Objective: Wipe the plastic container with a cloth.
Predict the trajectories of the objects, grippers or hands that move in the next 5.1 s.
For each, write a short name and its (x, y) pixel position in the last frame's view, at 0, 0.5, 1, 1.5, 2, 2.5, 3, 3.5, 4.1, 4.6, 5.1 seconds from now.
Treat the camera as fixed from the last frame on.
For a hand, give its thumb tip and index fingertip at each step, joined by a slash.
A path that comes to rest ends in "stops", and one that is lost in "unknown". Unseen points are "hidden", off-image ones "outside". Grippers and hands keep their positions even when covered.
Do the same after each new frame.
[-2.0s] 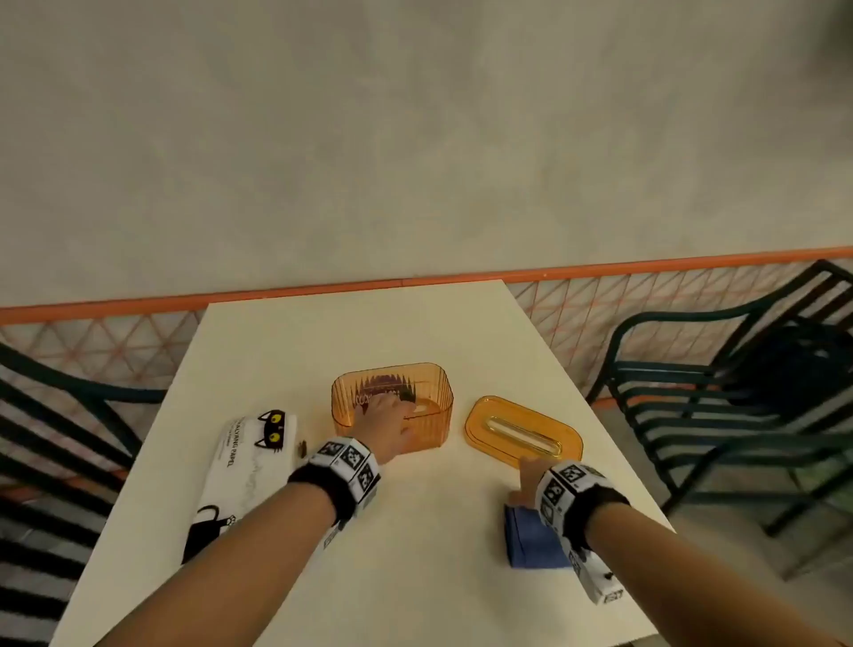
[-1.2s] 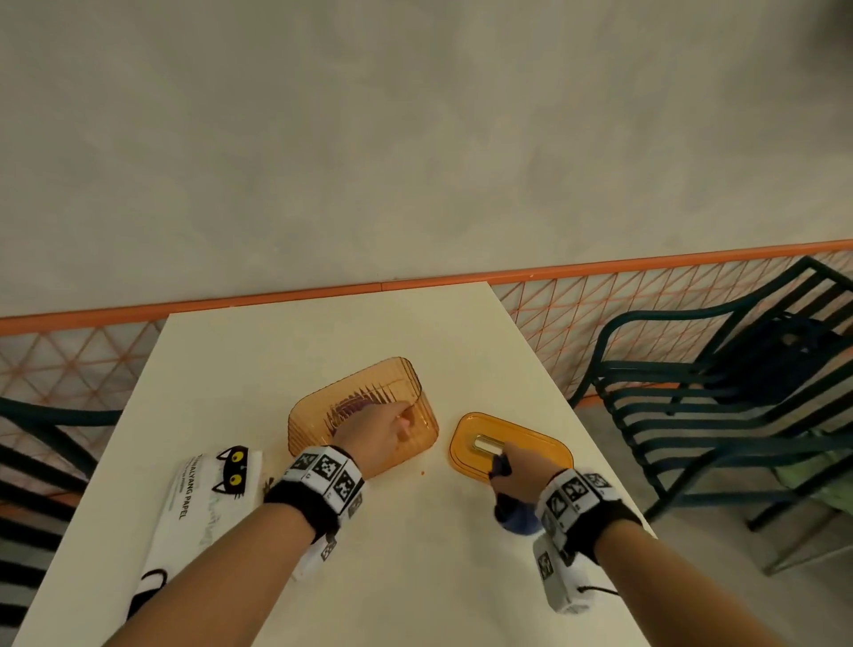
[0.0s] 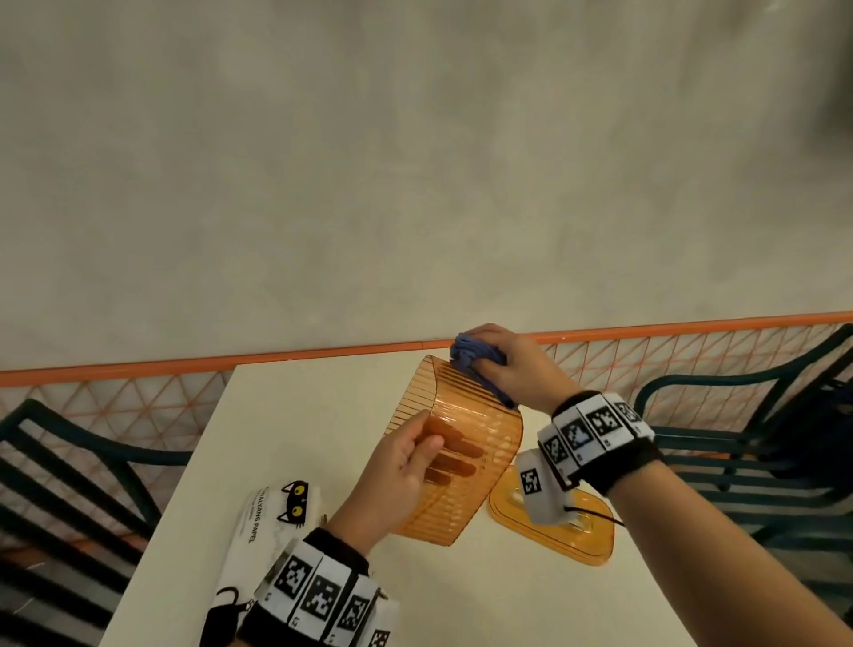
orange ribbed plastic container: (450, 448) (455, 473) (431, 481) (426, 448) (441, 454) (438, 438) (439, 435) (417, 460) (410, 465) (404, 450) (427, 464)
blue cloth: (477, 358) (479, 371) (435, 481) (441, 424) (444, 407) (446, 393) (451, 378) (418, 469) (421, 436) (414, 406) (434, 411)
left hand: (438, 428)/(461, 420) (436, 414)/(452, 396) (405, 420)/(439, 430) (427, 440)/(443, 426) (433, 452)/(443, 429) (435, 455)/(435, 405) (438, 486)/(450, 404) (352, 373)/(410, 392) (390, 409)/(406, 395) (409, 453)/(411, 398) (423, 451)/(426, 401)
right hand: (468, 358)/(452, 347) (467, 373)/(453, 358) (417, 494)/(394, 459) (435, 430)/(407, 394) (441, 422)/(421, 391) (449, 402)/(420, 374) (449, 393)/(424, 356) (414, 477)/(393, 463) (428, 439)/(397, 423) (422, 412)/(395, 393) (441, 423)/(413, 387)

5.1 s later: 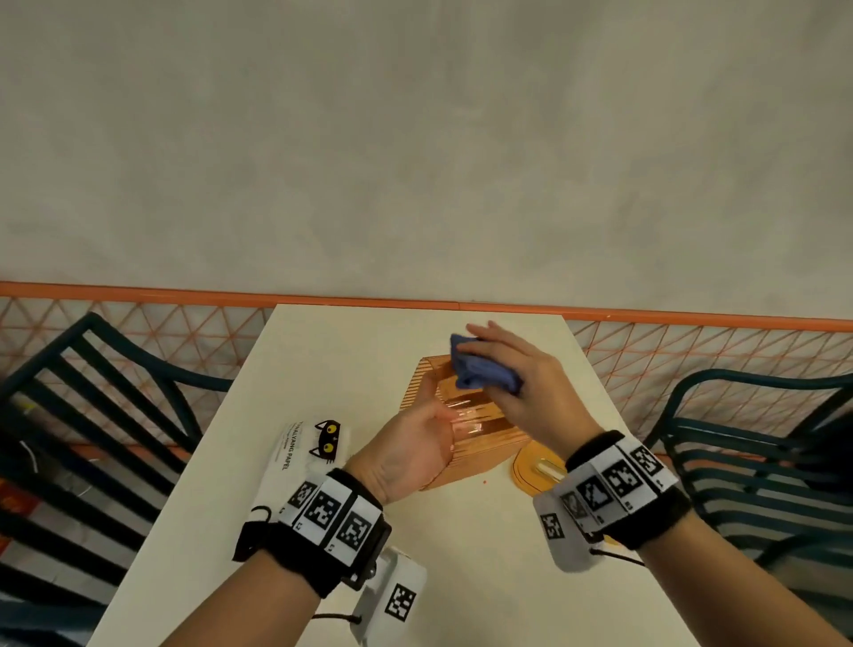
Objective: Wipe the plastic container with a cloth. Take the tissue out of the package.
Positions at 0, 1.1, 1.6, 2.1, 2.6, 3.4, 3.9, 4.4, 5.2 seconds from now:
orange ribbed plastic container: (467, 422) (464, 357) (480, 386) (488, 388) (462, 389) (447, 460) (449, 458) (445, 459) (454, 454)
blue cloth: (481, 370) (498, 395) (500, 384) (494, 369) (556, 353) (518, 516) (521, 522) (514, 530) (514, 530)
cat-print plastic tissue package: (293, 474) (293, 474) (293, 474) (293, 474) (293, 474) (293, 474) (293, 474) (305, 498) (282, 517)
left hand: (464, 409)/(471, 359) (457, 381)/(475, 351) (463, 387)/(475, 356) (454, 411)/(465, 387) (433, 425)/(460, 408) (431, 479)/(451, 476) (433, 478)/(444, 471) (339, 453)/(347, 435) (246, 492)/(266, 473)
right hand: (484, 384)/(459, 343) (477, 409)/(448, 370) (484, 390)/(455, 358) (481, 368)/(454, 341) (547, 358)/(535, 353) (503, 536)/(513, 498) (519, 525)/(516, 500) (463, 462)/(449, 458) (364, 492)/(362, 503)

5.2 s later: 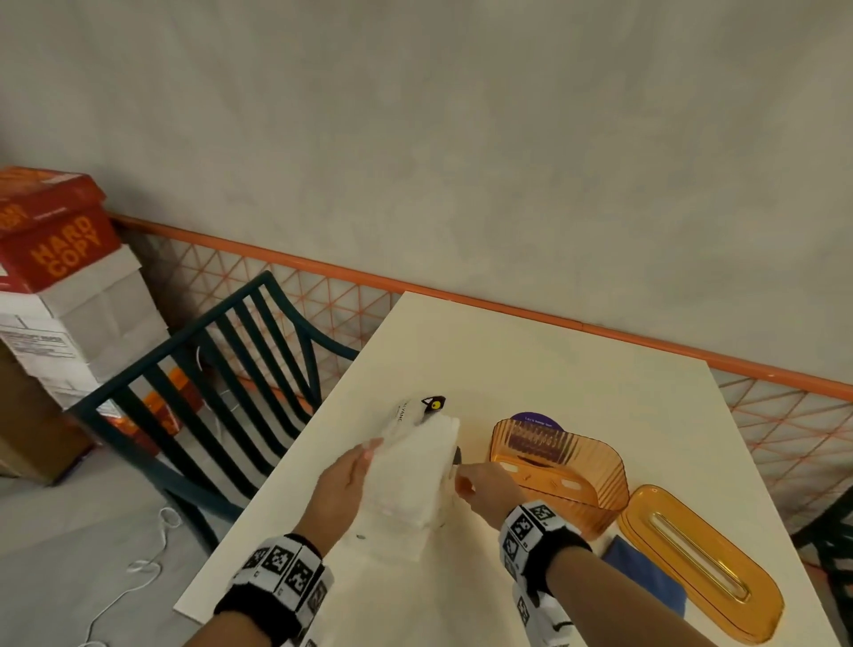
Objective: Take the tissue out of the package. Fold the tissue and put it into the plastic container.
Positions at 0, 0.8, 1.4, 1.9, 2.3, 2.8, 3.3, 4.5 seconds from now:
orange ribbed plastic container: (560, 475) (560, 475) (560, 475) (560, 475) (560, 475) (546, 477) (539, 484) (543, 494)
cat-print plastic tissue package: (404, 478) (379, 474) (378, 477) (377, 484) (381, 485) (369, 452) stops
white tissue stack: hidden hidden hidden hidden hidden hidden (419, 434) (535, 410)
left hand: (369, 447)/(385, 437) (310, 461)/(313, 450) (315, 447)/(334, 469) (321, 473)/(329, 469) (310, 479)/(279, 478) (453, 460)/(421, 441) (429, 441)/(415, 441) (511, 424)/(520, 411)
right hand: (463, 482)/(459, 492) (470, 475)/(463, 468) (469, 477)/(465, 469) (472, 479)/(465, 467) (469, 466)/(466, 462) (602, 469)/(610, 445) (616, 498)/(614, 472) (541, 379)/(535, 384)

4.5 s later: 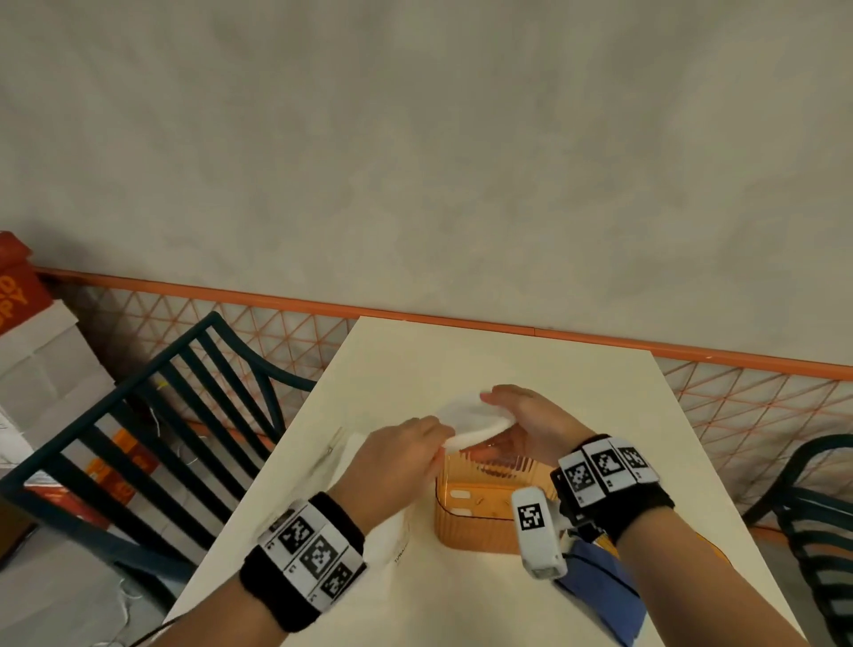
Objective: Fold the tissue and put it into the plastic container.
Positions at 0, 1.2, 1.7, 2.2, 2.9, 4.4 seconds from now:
white tissue stack: (473, 424) (507, 483) (506, 499) (494, 502) stops
white tissue stack: hidden hidden hidden hidden (374, 461) (476, 434)
left hand: (450, 442)/(460, 427) (455, 457)/(461, 441) (475, 488)/(481, 473) (452, 438)/(457, 433) (392, 483)/(375, 476) (458, 460)/(466, 439)
right hand: (478, 393)/(477, 397) (559, 469)/(555, 480) (536, 473)/(528, 466) (537, 468)/(525, 461) (566, 497)/(562, 470) (495, 423)/(479, 418)

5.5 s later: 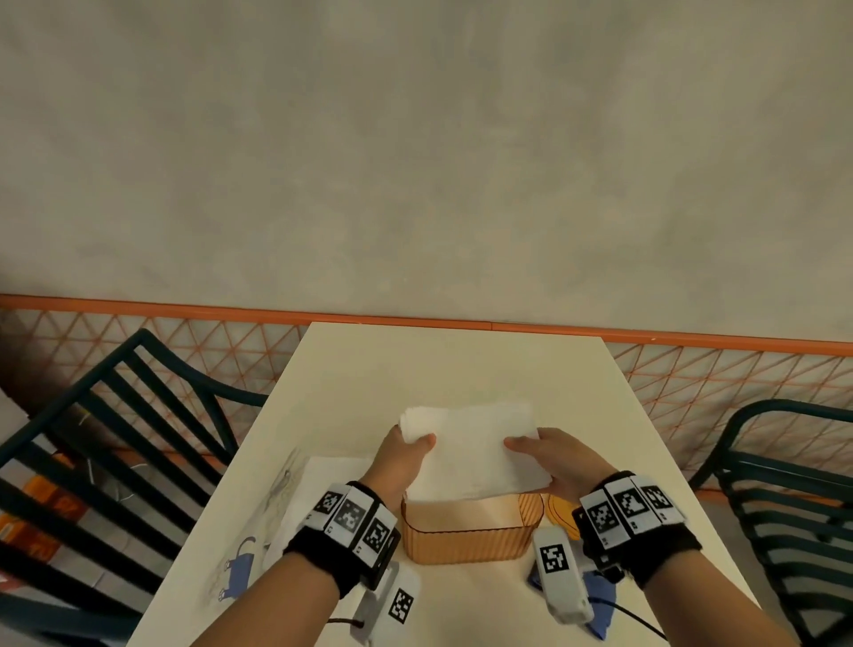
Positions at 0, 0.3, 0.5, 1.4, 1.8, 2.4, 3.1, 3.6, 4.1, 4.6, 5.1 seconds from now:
white tissue stack: (472, 451) (473, 478) (476, 484) (466, 493) (460, 505) (460, 505) (460, 505) (460, 505) (460, 505) (460, 505) hidden
white tissue stack: hidden hidden hidden hidden hidden (339, 484) (328, 469) (430, 434) (433, 434) (467, 451) (470, 494)
left hand: (434, 431)/(430, 430) (434, 467)/(426, 459) (433, 477)/(421, 468) (433, 485)/(437, 480) (359, 482)/(343, 470) (369, 508)/(337, 495) (326, 482)/(324, 476) (391, 448)/(407, 435) (361, 409)/(396, 425) (408, 445)/(401, 408) (423, 473)/(432, 456)
right hand: (502, 441)/(499, 445) (514, 468)/(518, 467) (519, 474)/(515, 481) (500, 485)/(486, 475) (531, 486)/(524, 462) (531, 494)/(527, 467) (526, 492)/(526, 464) (447, 390)/(443, 418) (478, 416)/(464, 394) (518, 449)/(529, 406) (515, 481)/(519, 426)

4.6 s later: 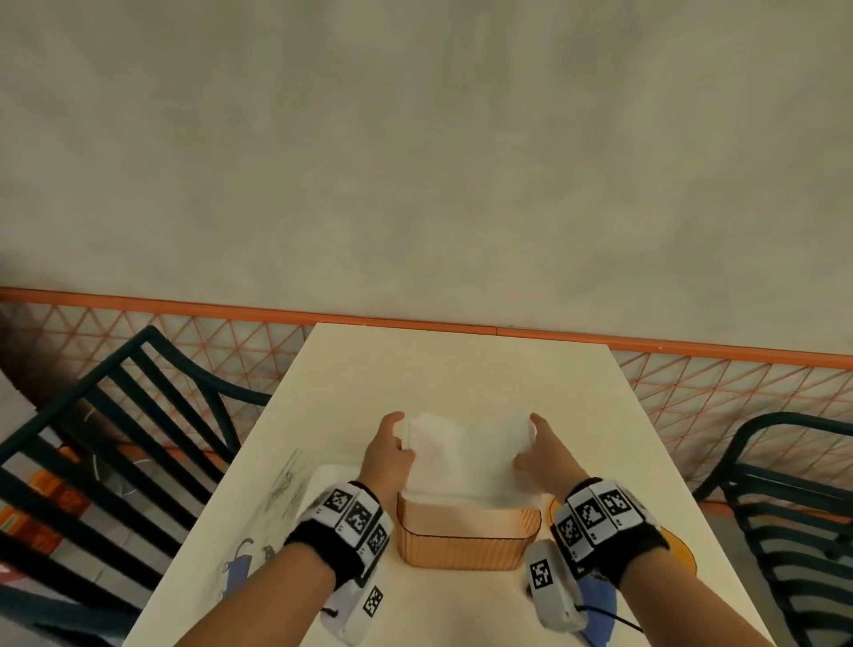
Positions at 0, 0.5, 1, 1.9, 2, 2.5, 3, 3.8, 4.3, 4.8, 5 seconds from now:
white tissue stack: (468, 459) (471, 499) (469, 503) (461, 514) (461, 514) (461, 514) (461, 514) (461, 514) (461, 514) (461, 514) hidden
white tissue stack: hidden hidden hidden hidden hidden (339, 490) (338, 488) (418, 431) (439, 445) (462, 477) (469, 502)
left hand: (409, 450)/(403, 412) (423, 479)/(433, 462) (438, 524)/(459, 491) (377, 523)/(342, 495) (372, 524)/(342, 497) (349, 502)/(340, 497) (348, 515)/(341, 505) (379, 436)/(388, 435) (355, 422)/(399, 436) (415, 459)/(406, 447) (422, 474)/(418, 468)
right hand: (520, 457)/(532, 414) (516, 490)/(522, 434) (493, 509)/(474, 486) (529, 502)/(531, 471) (532, 506)/(532, 470) (532, 511)/(535, 465) (533, 515)/(536, 462) (457, 392)/(442, 421) (486, 423)/(484, 392) (510, 461)/(532, 420) (516, 480)/(530, 439)

